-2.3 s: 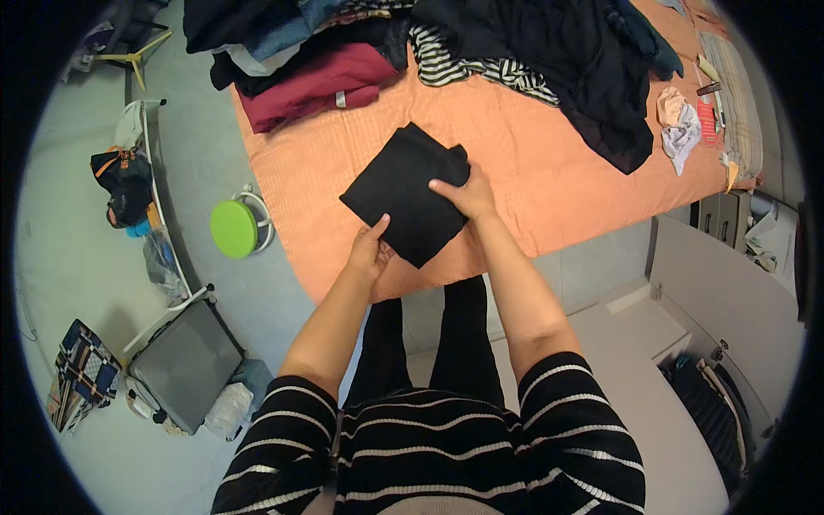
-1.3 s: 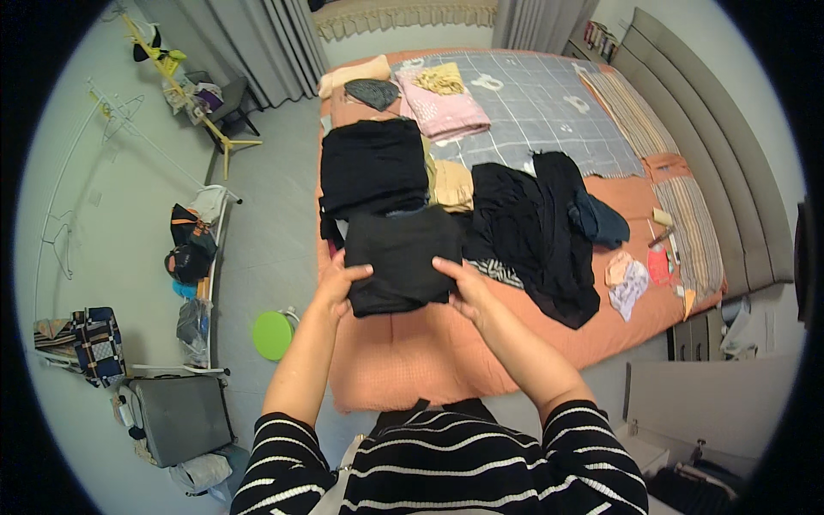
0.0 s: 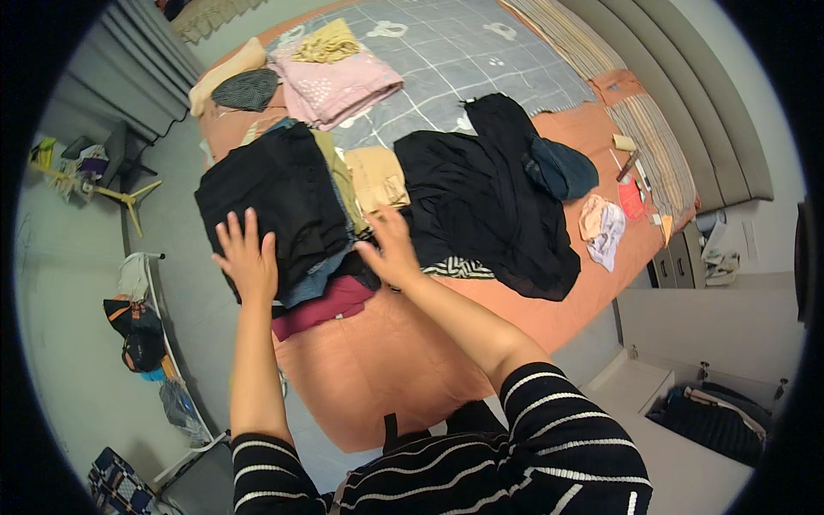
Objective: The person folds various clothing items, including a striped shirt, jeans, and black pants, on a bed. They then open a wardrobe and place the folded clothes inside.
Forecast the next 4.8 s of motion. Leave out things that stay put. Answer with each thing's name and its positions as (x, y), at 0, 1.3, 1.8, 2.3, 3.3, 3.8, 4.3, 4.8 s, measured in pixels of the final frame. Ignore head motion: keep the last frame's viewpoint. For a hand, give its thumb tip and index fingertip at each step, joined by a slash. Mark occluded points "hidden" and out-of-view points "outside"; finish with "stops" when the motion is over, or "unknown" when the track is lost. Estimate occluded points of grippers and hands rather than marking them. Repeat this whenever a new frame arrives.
black top with striped sleeves: (470, 212) (452, 298) (428, 368) (385, 318) (410, 349) (397, 386) (404, 355) (466, 339)
left hand: (271, 239)/(253, 215) (470, 372)/(470, 350) (390, 454)/(412, 439) (397, 477)/(401, 449) (413, 474)/(404, 449) (392, 494)/(391, 497) (330, 463)/(341, 461) outside/(409, 497)
right hand: (364, 245)/(368, 212) (461, 438)/(456, 441) (452, 439)/(437, 428) (471, 448)/(460, 427) (439, 483)/(439, 460) (434, 480)/(433, 469) (483, 450)/(522, 439) outside

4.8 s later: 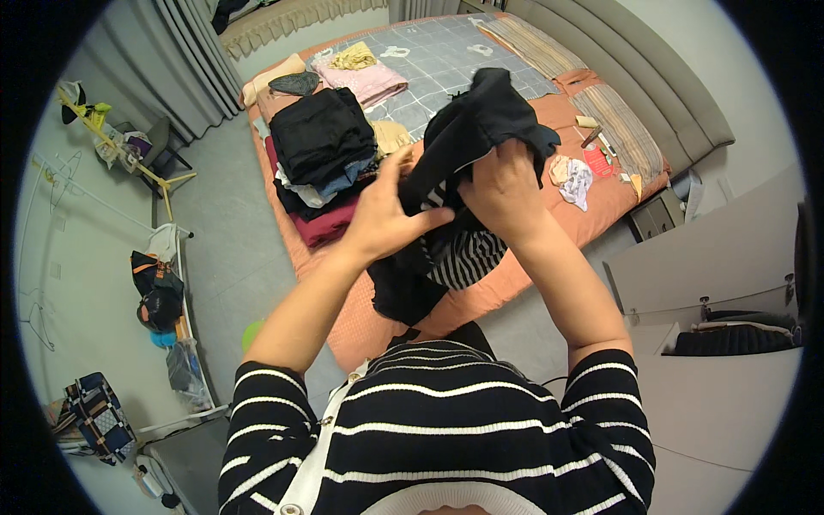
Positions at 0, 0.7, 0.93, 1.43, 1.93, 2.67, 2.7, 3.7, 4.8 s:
black top with striped sleeves: (453, 193) (415, 232) (421, 228) (445, 220) (395, 238) (385, 236) (388, 238) (384, 237) (382, 257)
left hand: (436, 208)/(408, 153) (390, 178)/(411, 176) (378, 168)/(391, 163) (421, 228)/(430, 216) (389, 214)/(397, 198) (375, 213)/(384, 188) (379, 216)/(388, 192) (378, 216)/(385, 185) (390, 230)/(397, 197)
right hand: (466, 169)/(467, 136) (446, 231)/(461, 197) (465, 219)/(462, 220) (402, 242)/(407, 237) (376, 278)/(371, 251) (473, 218)/(464, 196) (475, 213)/(465, 191) (457, 234)/(454, 236) (443, 211)/(428, 212)

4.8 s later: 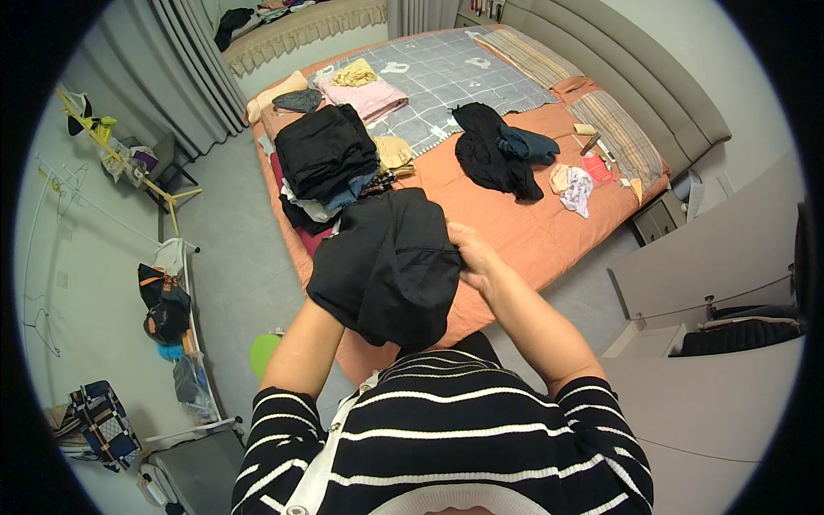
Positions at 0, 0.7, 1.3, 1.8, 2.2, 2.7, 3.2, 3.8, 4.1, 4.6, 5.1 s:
black top with striped sleeves: (386, 264) (365, 245) (388, 232) (348, 251) (385, 249) (366, 245) (400, 241) (376, 222) (367, 245) (398, 227) (369, 234)
left hand: (393, 237)/(399, 206) (380, 215)/(379, 182) (411, 241)/(410, 206) (380, 225)/(378, 192) (388, 223)/(388, 189) (396, 229)/(396, 193) (396, 227)/(396, 191) (393, 224)/(386, 185) (403, 228)/(394, 189) (371, 197)/(398, 178) (363, 162)/(385, 147)
right hand: (444, 220)/(430, 221) (412, 216)/(415, 195) (341, 275)/(337, 267) (407, 252)/(405, 225) (467, 181)/(458, 169) (413, 236)/(416, 224) (518, 155)/(501, 158) (363, 276)/(350, 263) (407, 221)/(402, 213) (364, 263)/(357, 249) (427, 193)/(416, 196)

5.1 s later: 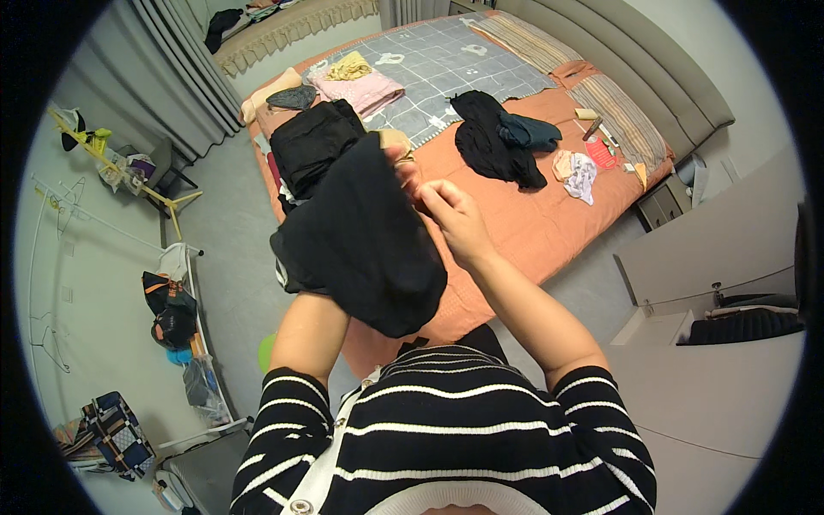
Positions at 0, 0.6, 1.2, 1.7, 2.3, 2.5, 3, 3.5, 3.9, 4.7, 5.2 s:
black top with striped sleeves: (367, 238) (390, 252) (436, 275) (399, 261) (429, 228) (438, 218) (441, 211) (481, 235) (473, 241) (462, 237) (495, 230)
left hand: (357, 164)/(379, 147) (368, 217)/(388, 195) (395, 238)/(414, 233) (369, 235)/(386, 223) (296, 248)/(313, 245) (279, 246)/(303, 238) (275, 211)/(297, 204) (482, 180)/(446, 143) (458, 178)/(466, 170) (432, 182)/(412, 152) (458, 169)/(436, 184)
right hand: (425, 192)/(414, 195) (389, 263)/(372, 269) (415, 257)/(424, 240) (432, 255)/(408, 277) (564, 96)/(547, 103) (567, 61)/(553, 71) (555, 81)/(546, 91) (497, 144)/(478, 134) (484, 173)/(462, 141) (503, 139)/(507, 140) (531, 146)/(539, 168)

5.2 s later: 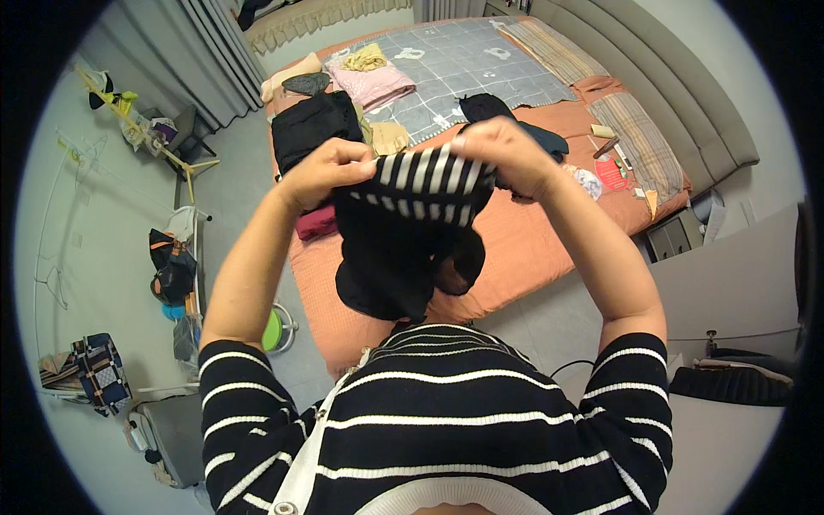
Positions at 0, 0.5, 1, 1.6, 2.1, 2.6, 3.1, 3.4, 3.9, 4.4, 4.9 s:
black top with striped sleeves: (406, 232) (392, 149) (411, 139) (402, 201) (439, 252) (427, 260) (429, 239) (429, 249) (425, 248) (428, 239) (430, 247)
left hand: (373, 169)/(357, 182) (287, 56)/(280, 50) (331, 58)/(330, 43) (367, 113)/(406, 127) (417, 198)/(439, 206) (408, 181)/(433, 194) (397, 184)/(427, 182) (389, 195)/(417, 194) (374, 186)/(402, 186) (403, 179)/(432, 181) (405, 202)/(425, 208)
right hand: (453, 148)/(467, 172) (507, 41)/(514, 42) (471, 17)/(471, 6) (441, 180)/(434, 183) (458, 177)/(425, 189) (424, 216)/(423, 205) (432, 218)/(421, 210) (437, 230)/(425, 223) (504, 234)/(486, 214) (455, 212)/(443, 221) (468, 181)/(456, 193)

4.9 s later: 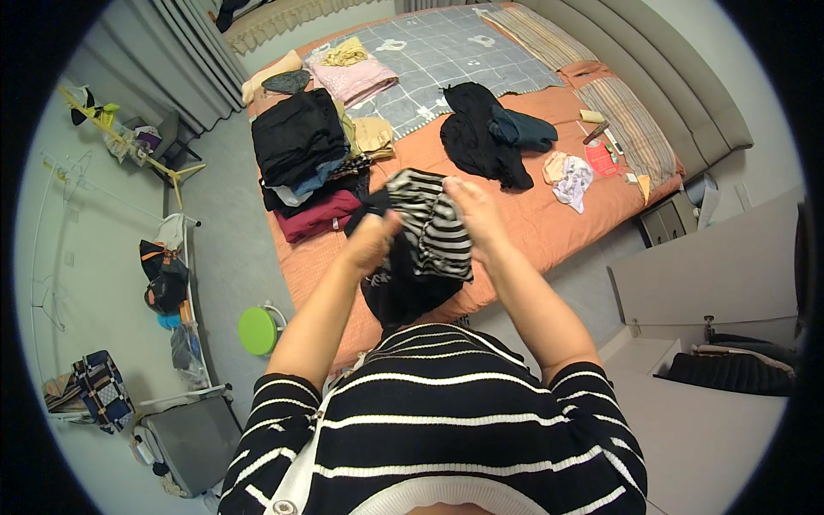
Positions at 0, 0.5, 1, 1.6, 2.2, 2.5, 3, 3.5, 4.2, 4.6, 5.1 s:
black top with striped sleeves: (415, 251) (413, 252) (412, 252) (399, 231) (429, 209) (437, 194) (405, 207) (400, 220) (405, 229) (408, 240) (412, 230)
left hand: (387, 206)/(409, 209) (380, 198)/(401, 198) (397, 200)/(407, 206) (336, 165)/(354, 166) (414, 235)/(400, 216) (407, 199)/(413, 190) (376, 156)/(407, 159) (329, 158)/(366, 154) (368, 192)/(391, 186) (391, 214)/(396, 194) (344, 206)/(356, 198)
right hand: (451, 181)/(440, 193) (446, 196)/(453, 207) (439, 216)/(433, 212) (578, 181)/(589, 184) (477, 120)/(465, 112) (458, 102)/(463, 83) (403, 217)/(401, 199) (419, 211)/(399, 206) (434, 212)/(425, 211) (419, 236)/(414, 233) (531, 195)/(515, 187)

